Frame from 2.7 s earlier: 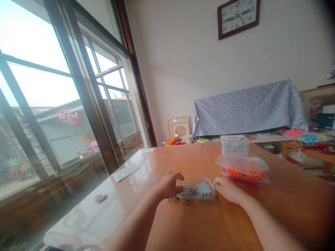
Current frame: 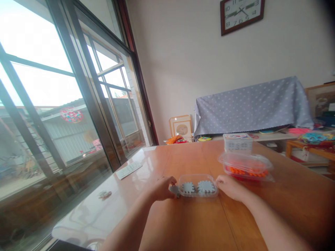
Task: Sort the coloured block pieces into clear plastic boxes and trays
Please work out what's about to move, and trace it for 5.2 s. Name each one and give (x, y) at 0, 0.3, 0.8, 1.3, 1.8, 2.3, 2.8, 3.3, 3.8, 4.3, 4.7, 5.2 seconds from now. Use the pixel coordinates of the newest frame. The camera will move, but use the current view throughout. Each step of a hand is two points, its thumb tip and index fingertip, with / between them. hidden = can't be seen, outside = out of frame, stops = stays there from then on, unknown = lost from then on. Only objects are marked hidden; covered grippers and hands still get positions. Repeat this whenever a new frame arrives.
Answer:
grey gear block: (174, 189) (175, 192) (172, 194) (178, 180) (188, 186) hidden hidden hidden hidden hidden hidden hidden
grey gear block: hidden hidden hidden hidden hidden hidden (174, 192) (171, 185) (188, 184) (187, 186) (187, 186) hidden
grey gear block: hidden hidden hidden hidden hidden hidden hidden (176, 193) (176, 193) (176, 193) (173, 194) (193, 179)
left hand: (174, 199)/(176, 185) (171, 194)/(173, 183) (172, 206)/(174, 191) (180, 187)/(178, 176) (188, 193)/(187, 178) (186, 190)/(191, 190) (173, 198)/(174, 185) (170, 192)/(171, 181) (185, 191)/(185, 181) (170, 192)/(174, 181) (171, 201)/(174, 189) (193, 183)/(193, 175)

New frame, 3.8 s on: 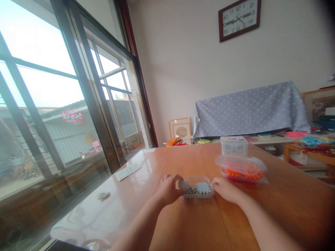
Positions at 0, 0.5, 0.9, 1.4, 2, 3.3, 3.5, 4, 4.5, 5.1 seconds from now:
clear plastic lid: (240, 162) (240, 162) (240, 162) (240, 162) (240, 162) hidden (236, 161) (234, 161) (217, 159) (188, 179)
grey gear block: (173, 194) (173, 194) (170, 195) (190, 180) hidden hidden hidden hidden hidden hidden
left hand: (182, 192)/(183, 182) (168, 193)/(171, 182) (168, 202)/(171, 190) (190, 184)/(190, 176) (202, 189)/(206, 186) (166, 177)/(165, 176) (168, 177)/(167, 177) (169, 178)/(169, 178) (171, 177)/(172, 180) (172, 177)/(174, 183)

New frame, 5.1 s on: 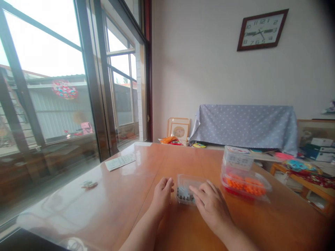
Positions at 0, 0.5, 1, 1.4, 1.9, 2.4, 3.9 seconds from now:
clear plastic box for grey gears: (188, 193) (188, 193) (194, 195) (195, 195) (195, 196) (194, 195) (192, 194)
clear plastic lid: (191, 184) (192, 186) (193, 188) (195, 188) (195, 190) (194, 189) (192, 189)
left hand: (174, 179)/(174, 185) (175, 182)/(174, 187) (177, 184)/(175, 186) stops
right hand: (198, 194)/(191, 188) (194, 202)/(188, 197) (213, 184)/(211, 185) (211, 185)/(210, 190) (209, 186)/(207, 187) (209, 186)/(207, 189) (205, 183)/(208, 188)

